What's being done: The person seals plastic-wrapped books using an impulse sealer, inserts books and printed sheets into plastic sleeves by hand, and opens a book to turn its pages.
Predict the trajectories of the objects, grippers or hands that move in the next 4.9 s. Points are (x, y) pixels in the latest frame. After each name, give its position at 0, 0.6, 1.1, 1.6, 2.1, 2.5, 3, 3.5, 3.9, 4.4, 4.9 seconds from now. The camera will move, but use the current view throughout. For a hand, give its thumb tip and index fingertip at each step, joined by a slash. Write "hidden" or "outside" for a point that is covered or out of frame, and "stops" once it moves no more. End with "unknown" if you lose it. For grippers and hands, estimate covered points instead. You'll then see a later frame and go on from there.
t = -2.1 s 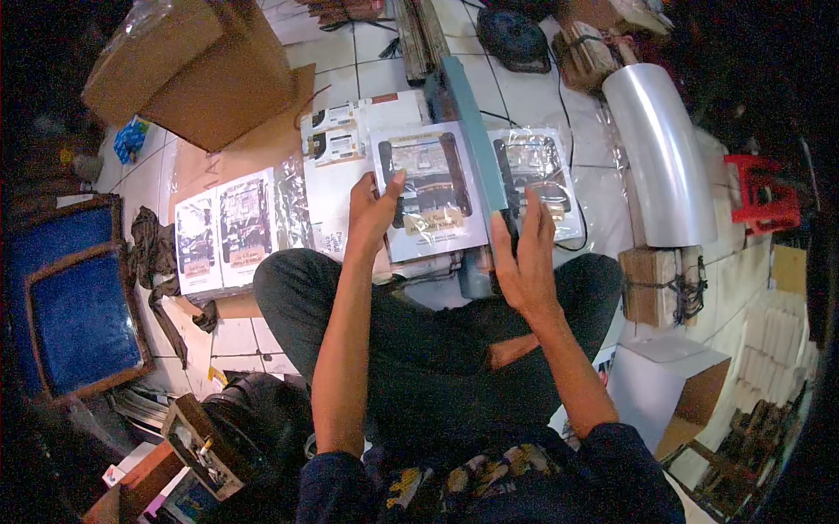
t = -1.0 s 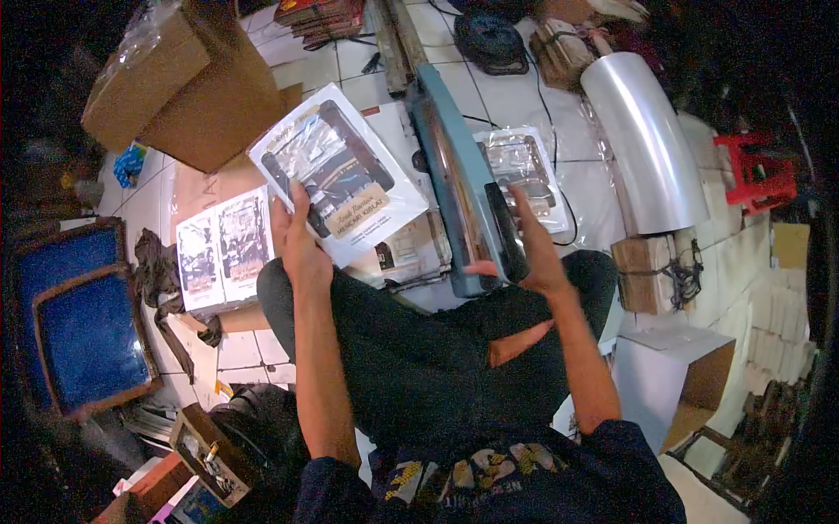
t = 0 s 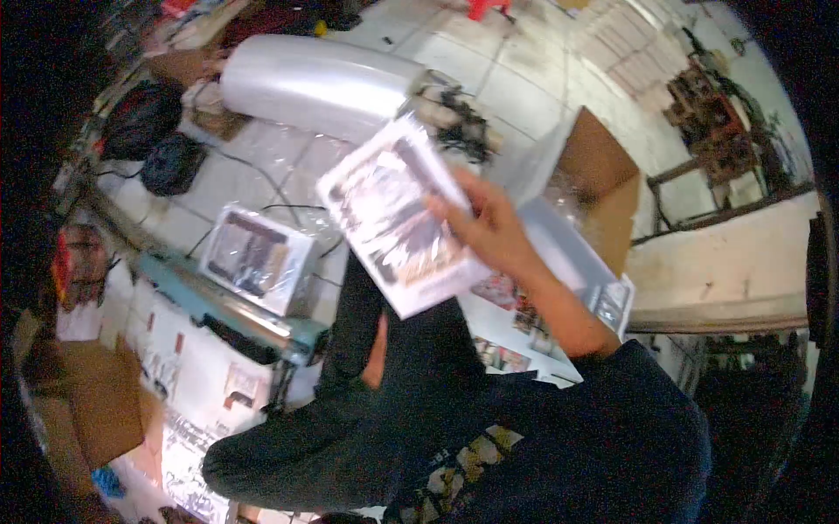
plastic-wrapped white book: (400, 216) (652, 285) (633, 306) (511, 299) (490, 251) (469, 268) stops
plastic-wrapped white book: (176, 505) (176, 505) (176, 505) (176, 505) (176, 505) (188, 522) outside hidden hidden (211, 499) (198, 394)
plastic-wrapped white book: (182, 472) (182, 472) (182, 472) (182, 472) (182, 472) (185, 479) (177, 481) (130, 496) (196, 485) (305, 393) (254, 267)
left hand: (155, 377)/(143, 334) (145, 411)/(121, 381) (118, 451)/(109, 446) (209, 476)/(204, 491) (199, 496)/(203, 519) (208, 503)/(213, 521) (230, 523)/(244, 518) outside outside (217, 489)/(236, 487) (199, 389)/(216, 394)
right hand: (431, 203)/(430, 171) (661, 301)/(652, 289) (652, 312)/(654, 311) (537, 271)/(544, 263) (506, 229)/(514, 217) (244, 446)/(237, 442) (186, 464)/(179, 434) (136, 462)/(139, 450) (231, 421)/(230, 421) (343, 366)/(335, 330) (265, 243)/(266, 228)

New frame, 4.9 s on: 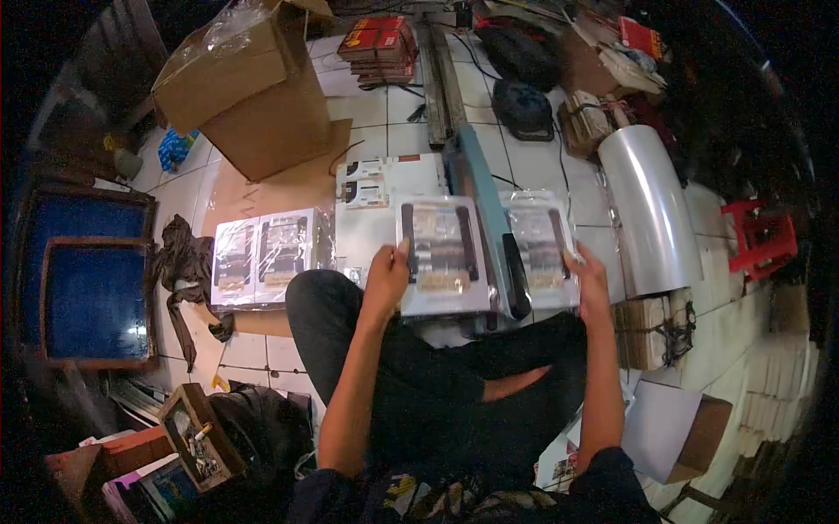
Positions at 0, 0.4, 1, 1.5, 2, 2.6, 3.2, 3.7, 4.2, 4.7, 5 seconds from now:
plastic-wrapped white book: (440, 255) (440, 233) (437, 232) (412, 220) (480, 248) (609, 417) stops
plastic-wrapped white book: (540, 252) (534, 229) (527, 227) (527, 227) (527, 227) (527, 227) (525, 231) (584, 296) (562, 351) (457, 291) (441, 229)
left hand: (405, 242)/(403, 260) (404, 220)/(404, 240) (411, 218)/(407, 234) (385, 218)/(387, 217) (422, 255)/(440, 229) (533, 414)/(555, 401) (533, 427)/(544, 403) (540, 322)/(566, 334) (548, 348)/(546, 334) (451, 279)/(443, 263) (425, 215)/(419, 204)
right hand: (566, 253)/(565, 243) (556, 227)/(560, 216) (494, 262)/(520, 239) (500, 258)/(515, 240) (564, 324)/(552, 296) (636, 418)/(627, 414) (572, 272)/(576, 278) (631, 332)/(632, 332) (645, 382)/(643, 368) (532, 312)/(528, 308) (505, 248)/(502, 242)

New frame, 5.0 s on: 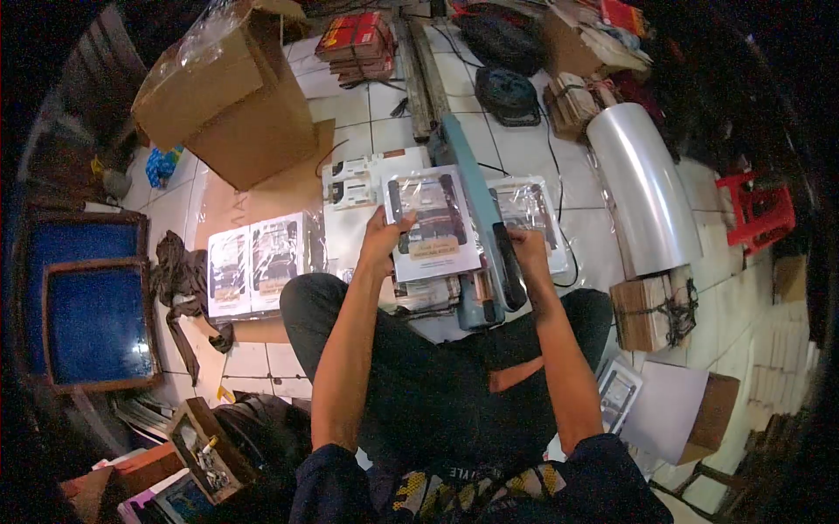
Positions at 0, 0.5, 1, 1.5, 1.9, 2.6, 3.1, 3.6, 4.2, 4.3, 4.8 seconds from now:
plastic-wrapped white book: (431, 223) (428, 224) (417, 218) (354, 193) (403, 184) (604, 298) (602, 369) (641, 350) (615, 409) (614, 407) (613, 415)
left hand: (414, 210)/(407, 199) (412, 213)/(406, 203) (398, 197)/(390, 192) (315, 205)/(337, 182) (361, 191)/(368, 170) (576, 331)/(568, 236) (563, 387)/(571, 280) (298, 236)/(302, 212) (270, 308)/(272, 307) stops
right hand: (498, 237)/(495, 231) (488, 237)/(515, 218) (492, 244)/(507, 227) (491, 266)/(514, 219) (600, 246)/(612, 235) (608, 328)/(625, 292) (587, 386)/(602, 321) (661, 367)/(663, 355) (631, 412)/(635, 412) (632, 404)/(640, 400) (574, 379)/(580, 372)

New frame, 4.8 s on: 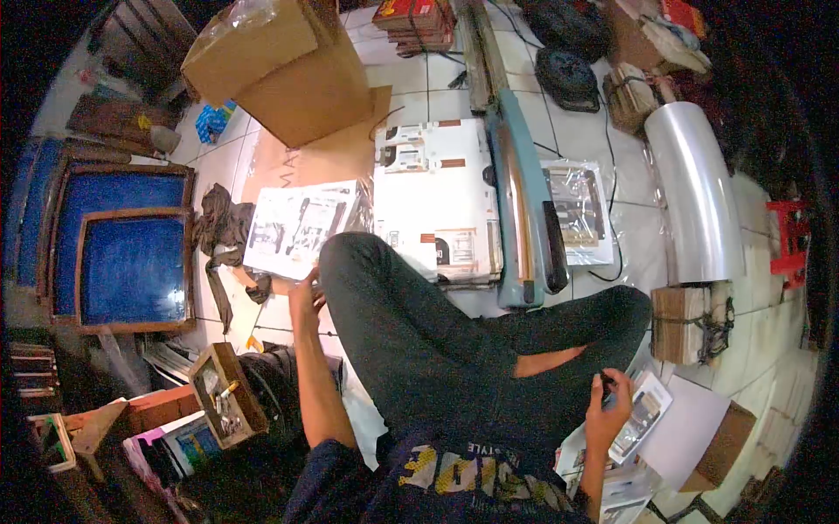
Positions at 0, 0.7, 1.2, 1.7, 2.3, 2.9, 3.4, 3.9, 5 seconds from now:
plastic-wrapped white book: (273, 229) (359, 293) (342, 328) (305, 352) (471, 211) (477, 204) (478, 206) (473, 195) (642, 415)
plastic-wrapped white book: (319, 225) (426, 308) (426, 305) (451, 332) (586, 217) (576, 199) stops
left hand: (311, 269)/(314, 268) (396, 346)/(390, 331) (306, 313)/(315, 307) (267, 327)/(276, 329) (454, 186)/(434, 184) (457, 174)/(445, 179) (455, 174)/(445, 180) (423, 163)/(439, 150) (443, 169)/(463, 167)
right hand: (602, 376)/(609, 371) (414, 279)/(397, 270) (457, 290)/(449, 285) (481, 334)/(475, 320) (604, 219)/(601, 215) (566, 196)/(585, 178) (537, 233)/(568, 210) (544, 217)/(571, 180) (665, 429)/(658, 426)

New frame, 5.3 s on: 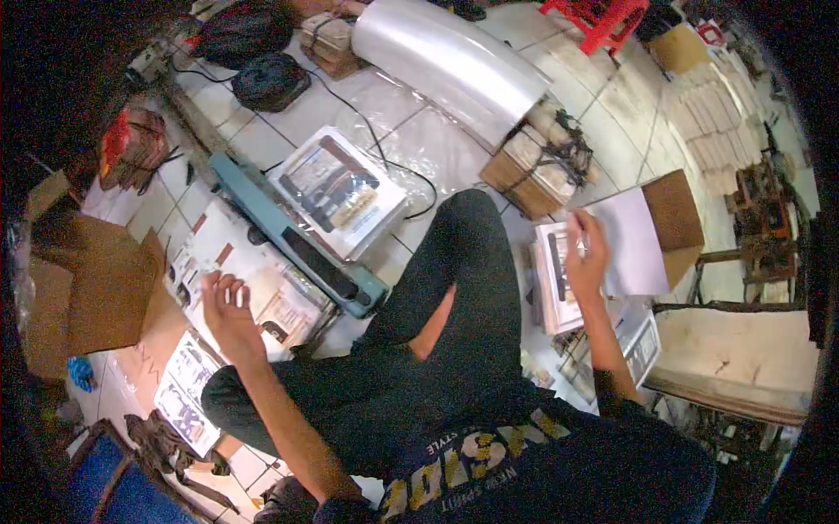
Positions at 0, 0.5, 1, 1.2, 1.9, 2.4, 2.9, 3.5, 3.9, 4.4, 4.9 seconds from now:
teal impulse sealer arm: (279, 225) (279, 225) (279, 225) (279, 225) (279, 225) (279, 225) (279, 225) (253, 220) (252, 229) (281, 209) (274, 221)
plastic-wrapped white book: (334, 191) (362, 180) (449, 263) (449, 261) (457, 286) (269, 271) (258, 263) (256, 264) (233, 270) (159, 299) (178, 271)
left hand: (206, 285)/(217, 272) (428, 337)/(425, 323) (419, 278)/(434, 267) (437, 291)/(430, 274) (443, 302)/(433, 289) (250, 278)/(248, 277) (241, 272)/(238, 272) (241, 273)/(237, 274) (212, 282)/(205, 281) (153, 340)/(150, 322) (174, 320)/(168, 302)
right hand: (567, 220)/(571, 208) (411, 170)/(419, 173) (518, 264)/(518, 251) (569, 237)/(568, 214) (521, 262)/(515, 262) (318, 227)/(314, 224) (283, 213)/(287, 203) (307, 248)/(311, 219) (302, 240)/(305, 221) (340, 224)/(330, 212) (410, 129)/(410, 113)

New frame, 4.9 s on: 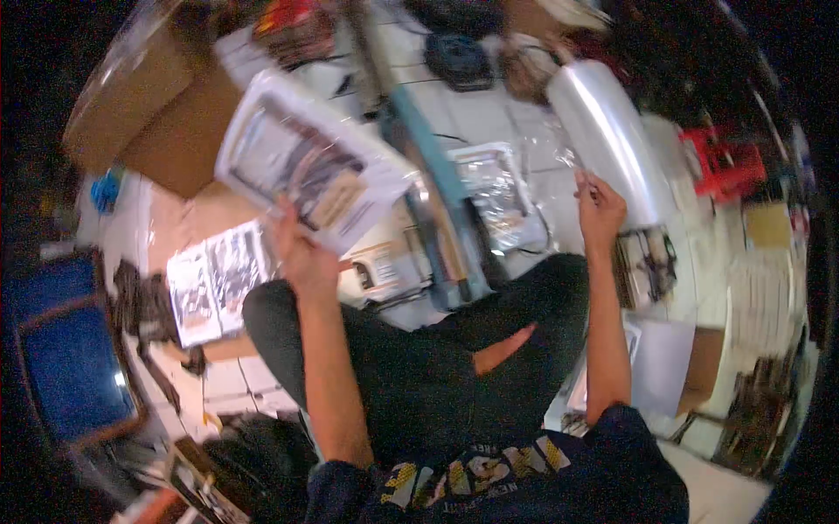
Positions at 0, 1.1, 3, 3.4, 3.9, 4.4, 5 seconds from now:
plastic-wrapped white book: (312, 161) (611, 368) (630, 366) stops
pair of white books in one plastic sleeve: (218, 282) (222, 275) (333, 338) (344, 359) (357, 388) (466, 349) (441, 196)
left hand: (286, 202)/(284, 181) (237, 318)/(230, 320) (326, 436)/(318, 429) (235, 373)/(259, 363) (217, 402)/(217, 396) (327, 382)/(325, 364) (343, 197)/(351, 213)
right hand: (579, 186)/(584, 174) (627, 374)/(630, 365) (373, 351)/(363, 326) (406, 343)/(397, 329) (463, 363)/(436, 349) (544, 352)/(537, 332) (522, 172)/(516, 166)

